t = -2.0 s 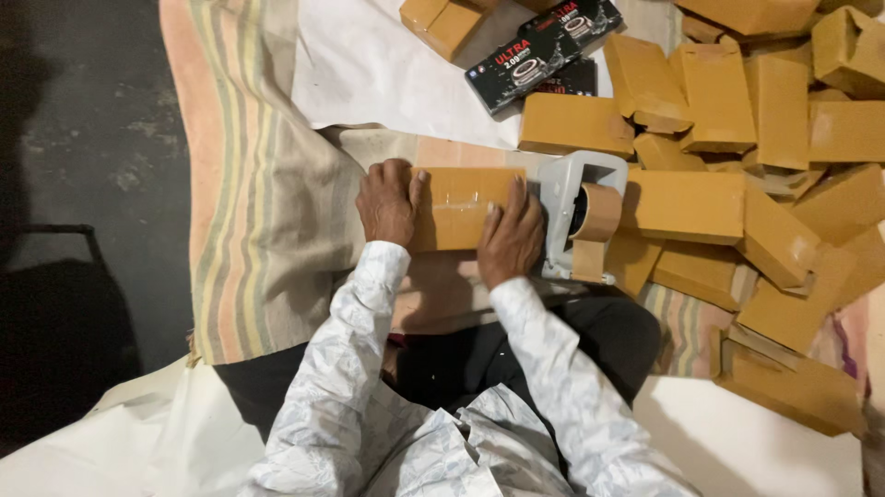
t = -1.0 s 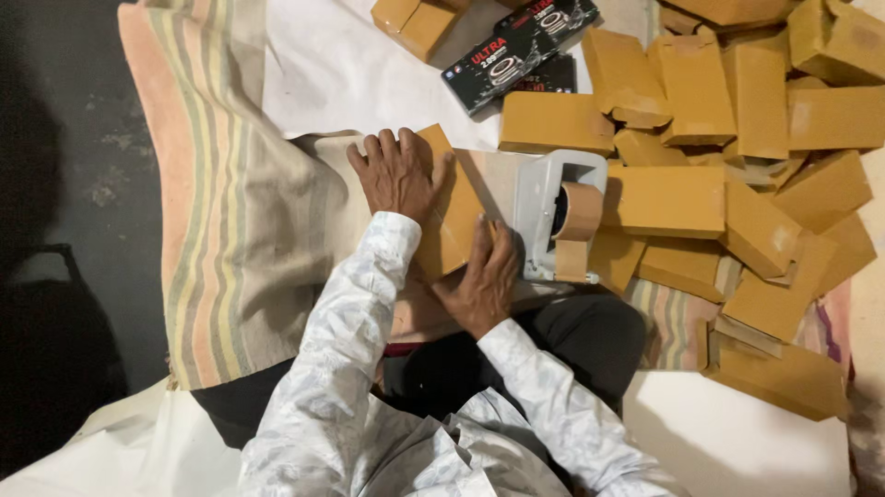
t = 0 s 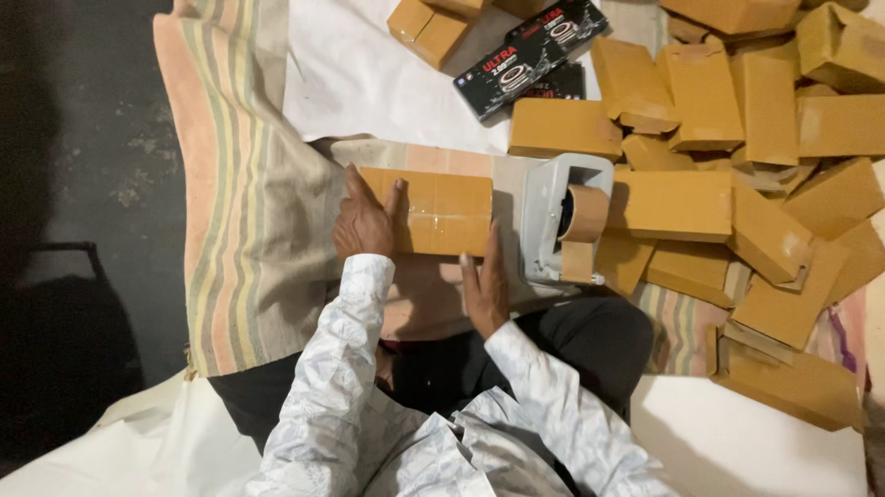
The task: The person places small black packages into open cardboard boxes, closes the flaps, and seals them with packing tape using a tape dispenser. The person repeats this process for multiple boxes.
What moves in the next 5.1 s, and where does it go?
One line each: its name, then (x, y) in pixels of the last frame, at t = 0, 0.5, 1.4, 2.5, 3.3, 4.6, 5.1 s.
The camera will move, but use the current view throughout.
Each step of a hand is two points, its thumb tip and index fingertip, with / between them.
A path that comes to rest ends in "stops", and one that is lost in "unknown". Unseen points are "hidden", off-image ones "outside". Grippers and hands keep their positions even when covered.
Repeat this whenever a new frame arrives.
brown cardboard box: (429, 213) (440, 225) (664, 29) outside stops
brown cardboard box: (736, 14) (736, 14) (736, 14) outside (469, 103) (452, 160) (457, 162)
black ULTRA package: (506, 73) (506, 73) (506, 73) (506, 73) (506, 73) outside (531, 147)
left hand: (404, 185)/(349, 168) (414, 191)/(382, 161) (444, 215)/(423, 185) (439, 217)/(420, 184) (395, 203)/(377, 184) (379, 197)/(358, 174) (426, 146)/(407, 132)
right hand: (466, 259)/(498, 225) (481, 255)/(494, 231) (682, 82)/(666, 85) outside (514, 162)/(517, 150) outside (578, 171)/(616, 129)

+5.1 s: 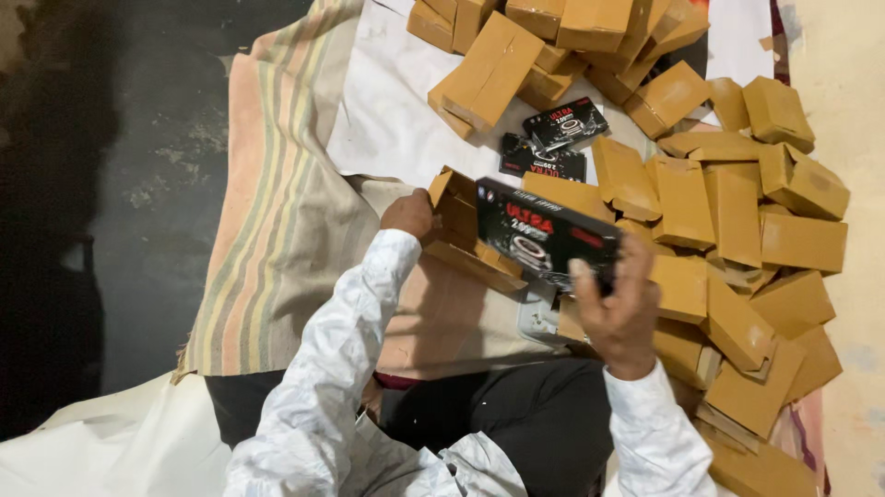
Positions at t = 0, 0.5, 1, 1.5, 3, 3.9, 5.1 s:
brown cardboard box: (467, 235) (476, 268) (467, 259) (470, 259) (474, 260) (480, 268) (469, 280)
black ULTRA package: (546, 235) (485, 257) (468, 253) (474, 256) (467, 264) hidden hidden
left hand: (440, 217)/(425, 202) (459, 271)/(449, 216) (466, 306)/(480, 213) (473, 304)/(476, 252) (464, 300)/(442, 237) (482, 292)/(473, 246) (509, 325)/(563, 297)
right hand: (580, 259)/(613, 230) (509, 257)/(521, 251) (486, 306)/(508, 291) (532, 265)/(535, 265) (478, 307)/(519, 233) (485, 302)/(506, 268) (594, 320)/(593, 336)

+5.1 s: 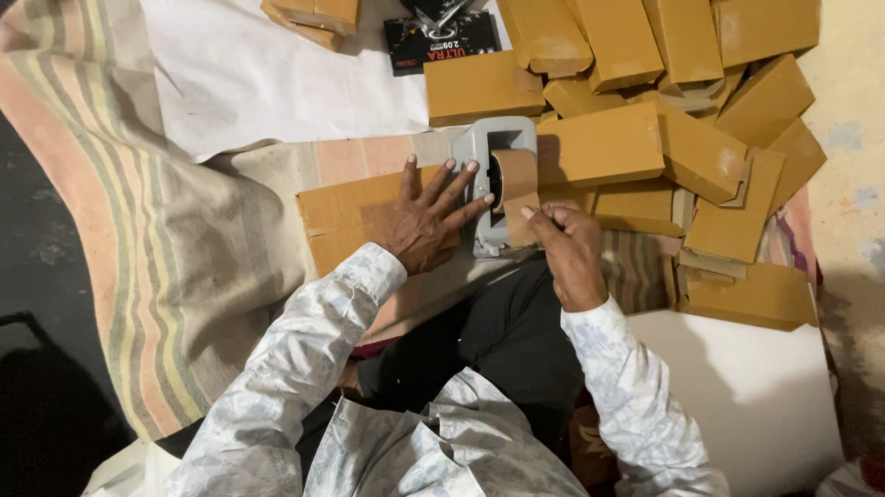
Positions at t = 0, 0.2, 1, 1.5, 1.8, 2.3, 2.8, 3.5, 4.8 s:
strip of brown packing tape: (521, 221) (525, 251) (518, 283) (465, 305) (422, 269) (381, 219) (381, 222) (361, 228) hidden
left hand: (451, 245)/(494, 196) (452, 249)/(492, 198) (450, 256)/(491, 203) (460, 253)/(485, 183) (407, 262)/(319, 185) (406, 264)/(330, 190) (402, 264)/(344, 193) (376, 256)/(307, 208) (370, 164)/(350, 179)
right hand: (529, 215)/(534, 232) (534, 254)/(535, 267) (521, 280)/(521, 294) (462, 311)/(476, 310) (433, 268)/(443, 264) (383, 215)/(404, 203) (388, 221)/(417, 192) (359, 196)/(376, 143) (385, 151)/(403, 160)

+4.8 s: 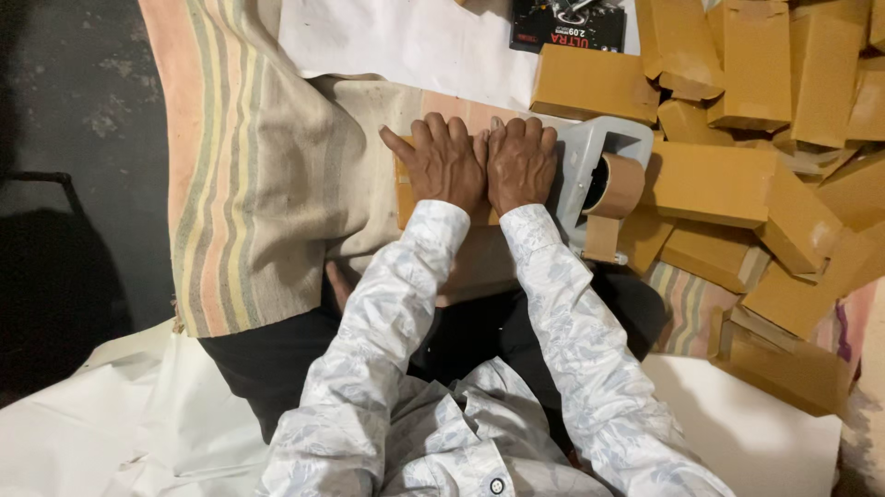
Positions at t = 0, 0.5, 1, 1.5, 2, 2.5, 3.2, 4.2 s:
brown cardboard box: (467, 182) (460, 188) (459, 200) (483, 207) (479, 183) (466, 183) (438, 168) (445, 175)
left hand: (482, 134)/(454, 143) (420, 143)/(399, 157) (443, 163)/(425, 142) (505, 236)/(454, 173) (507, 174)/(512, 128) (498, 127)/(469, 109) (458, 150)/(391, 131) (408, 130)/(389, 134)
right hand: (497, 126)/(508, 139) (431, 149)/(460, 132) (460, 195)/(489, 142) (467, 111)/(489, 66) (479, 212)/(513, 172) (443, 265)/(502, 196) (476, 125)/(502, 100) (469, 109)/(509, 69)

